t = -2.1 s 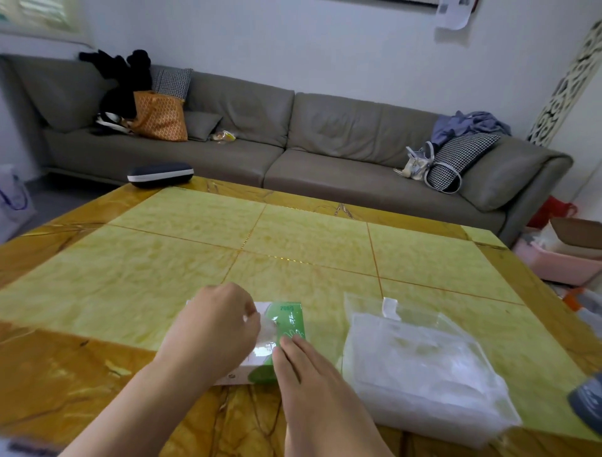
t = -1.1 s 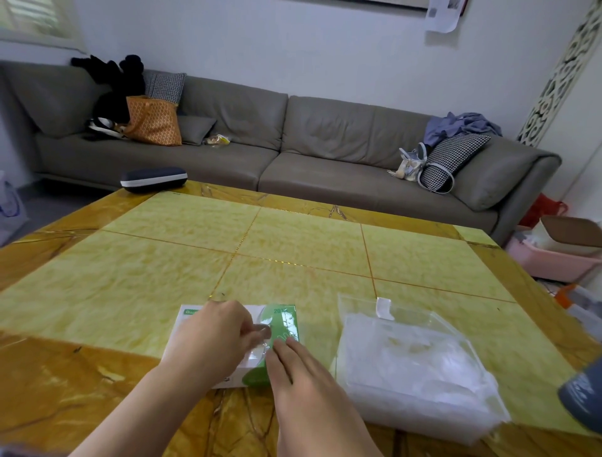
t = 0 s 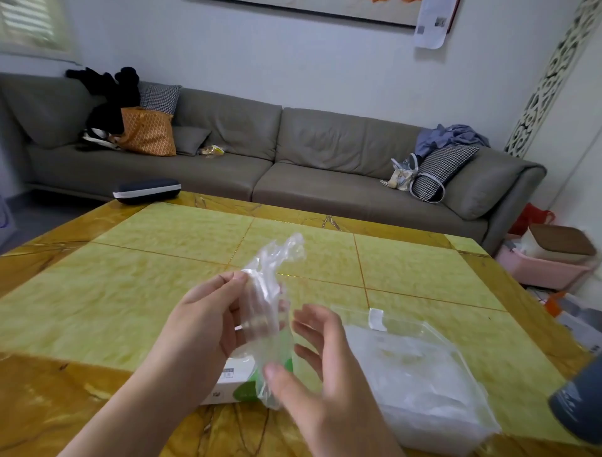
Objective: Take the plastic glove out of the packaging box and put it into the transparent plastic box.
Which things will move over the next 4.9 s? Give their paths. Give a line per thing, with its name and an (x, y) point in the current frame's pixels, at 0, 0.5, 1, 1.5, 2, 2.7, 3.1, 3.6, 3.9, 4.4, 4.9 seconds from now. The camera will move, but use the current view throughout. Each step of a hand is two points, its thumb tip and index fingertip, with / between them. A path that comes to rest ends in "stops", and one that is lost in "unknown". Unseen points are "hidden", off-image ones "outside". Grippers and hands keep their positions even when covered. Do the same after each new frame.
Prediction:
clear plastic glove: (267, 311) (334, 347) (332, 350) (329, 352) (336, 356) (335, 346) (336, 334) (417, 290) (396, 356) (436, 409) (426, 407)
left hand: (244, 280)/(260, 289) (300, 298)/(282, 310) (302, 318)/(313, 338) (308, 335)/(308, 333) (307, 340)/(312, 358) (274, 296)/(295, 298) (275, 282)/(294, 273) (315, 321)/(332, 319) (344, 335)/(365, 333) (437, 358)/(452, 357) (478, 426)/(402, 372)
right hand: (267, 373)/(288, 311) (328, 328)/(350, 344) (334, 322)/(342, 345) (367, 313)/(379, 328) (413, 294)/(402, 321) (412, 285)/(385, 311) (382, 318)/(367, 316) (451, 320)/(422, 288) (443, 374)/(426, 347) (447, 373)/(425, 386) (466, 391)/(437, 388)

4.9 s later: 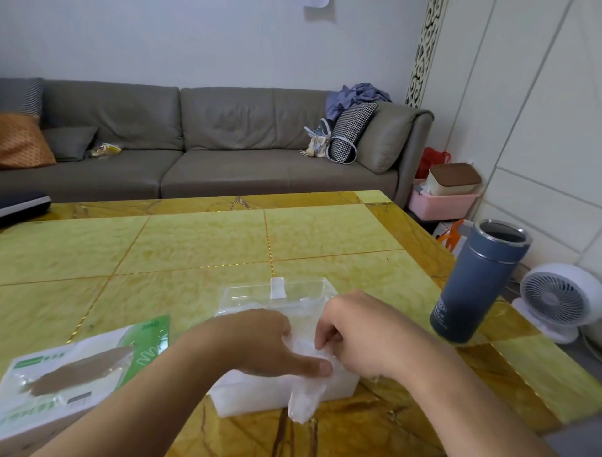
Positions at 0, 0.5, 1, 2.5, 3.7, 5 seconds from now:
clear plastic glove: (306, 363) (311, 355) (311, 358) (290, 348) (280, 347) hidden
left hand: (336, 367)/(291, 335) (308, 357)/(297, 325) (294, 346)/(307, 357) (272, 341)/(269, 324) (268, 331)/(256, 325) (23, 302)/(10, 288)
right hand: (341, 335)/(317, 341) (345, 349)/(314, 340) (341, 341)/(318, 350) (298, 377)/(320, 360) (294, 328)/(282, 329) (127, 445)/(113, 402)

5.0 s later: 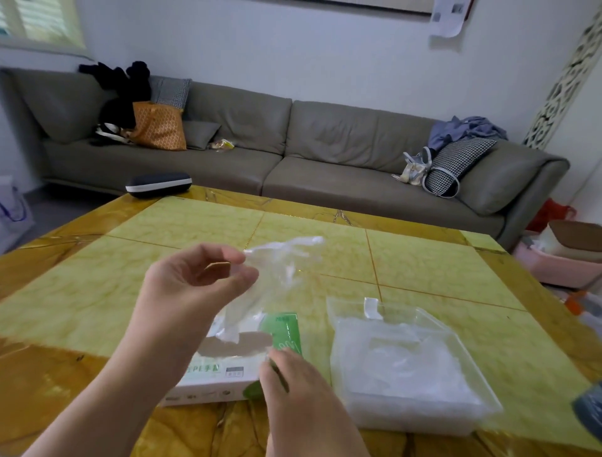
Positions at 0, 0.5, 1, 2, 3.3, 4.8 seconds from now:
clear plastic glove: (263, 278) (323, 308) (343, 332) (346, 323) (416, 369) (414, 380)
left hand: (253, 279)/(245, 265) (298, 304)/(302, 294) (335, 352)/(338, 327) (294, 288)/(322, 281) (442, 394)/(387, 377) (422, 391)/(406, 369)
right hand: (269, 423)/(259, 378) (348, 314)/(345, 299) (369, 318)/(382, 338) (384, 313)/(367, 332) (475, 381)/(424, 368) (426, 403)/(420, 382)

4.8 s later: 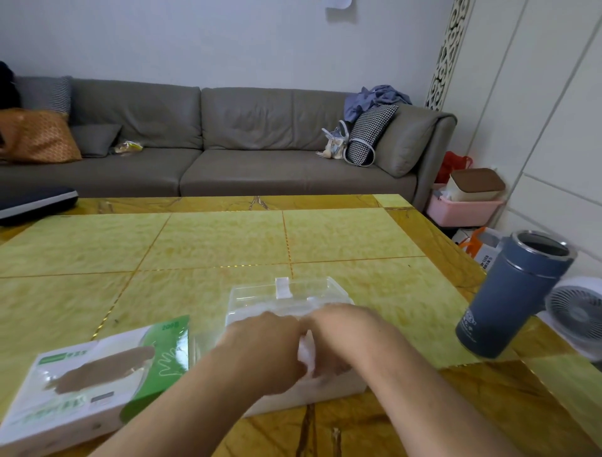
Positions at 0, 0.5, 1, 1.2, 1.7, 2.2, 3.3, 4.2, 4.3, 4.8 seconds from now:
clear plastic glove: hidden hidden hidden hidden hidden (103, 298) (176, 313) (191, 329) (201, 323) (214, 327)
left hand: (307, 361)/(295, 343) (273, 371)/(265, 343) (159, 326)/(178, 330) (107, 365)/(128, 386) (126, 373)/(153, 369) (72, 295)/(65, 284) (160, 324)/(172, 300) (127, 298)/(161, 305) (124, 298)/(154, 308) (140, 332)/(153, 315)
right hand: (321, 369)/(318, 351) (326, 372)/(313, 341) (306, 324)/(290, 313) (183, 390)/(157, 347) (168, 433)/(166, 424) (167, 420)/(146, 380) (198, 296)/(210, 309) (223, 321)/(221, 322) (232, 315)/(232, 317) (246, 303)/(242, 318)

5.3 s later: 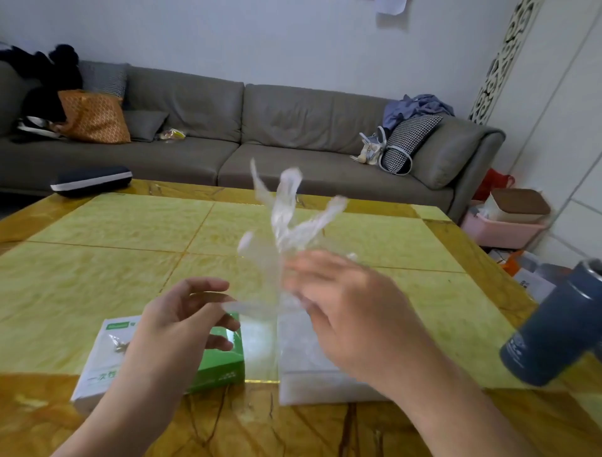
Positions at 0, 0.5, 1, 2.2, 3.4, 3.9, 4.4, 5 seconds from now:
clear plastic glove: (282, 245) (358, 344) (361, 348) (364, 335) (369, 348) (352, 334) (356, 345) (359, 347)
left hand: (214, 309)/(228, 291) (352, 309)/(365, 305) (370, 368)/(335, 334) (392, 344)/(345, 317) (375, 365)/(366, 369) (320, 345)/(340, 362) (338, 337)/(333, 327) (334, 346)/(330, 351)
right hand: (313, 296)/(291, 287) (375, 325)/(351, 344) (416, 358)/(371, 352) (378, 367)/(354, 309) (365, 362)/(371, 356) (360, 344)/(373, 343) (371, 356)/(364, 341) (375, 357)/(387, 364)

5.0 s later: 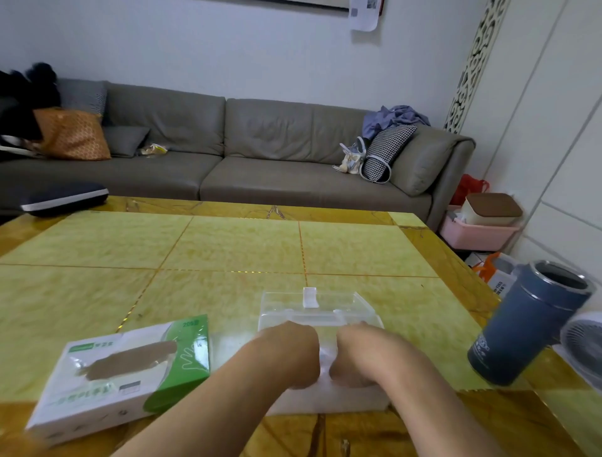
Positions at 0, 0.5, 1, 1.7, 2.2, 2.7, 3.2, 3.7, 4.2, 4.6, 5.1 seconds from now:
clear plastic glove: hidden hidden hidden (134, 338) (160, 308) (188, 314) (211, 310) (213, 327) (221, 348) (225, 329) (235, 299)
left hand: (301, 356)/(298, 362) (137, 347)/(153, 352) (140, 349)/(143, 371) (122, 301)/(133, 302) (158, 331)/(158, 330) (190, 333)/(199, 320) (179, 328)/(195, 321) (205, 335)/(207, 325) (211, 357)/(213, 335) (201, 333)/(209, 325) (168, 302)/(177, 335)
right hand: (341, 365)/(353, 372) (274, 353)/(246, 314) (194, 422)/(196, 401) (181, 412)/(175, 343) (156, 335)/(177, 314) (218, 322)/(231, 282) (258, 298)/(263, 291) (258, 310)/(263, 309) (285, 282)/(275, 304) (280, 287)/(268, 311) (288, 287)/(279, 301)

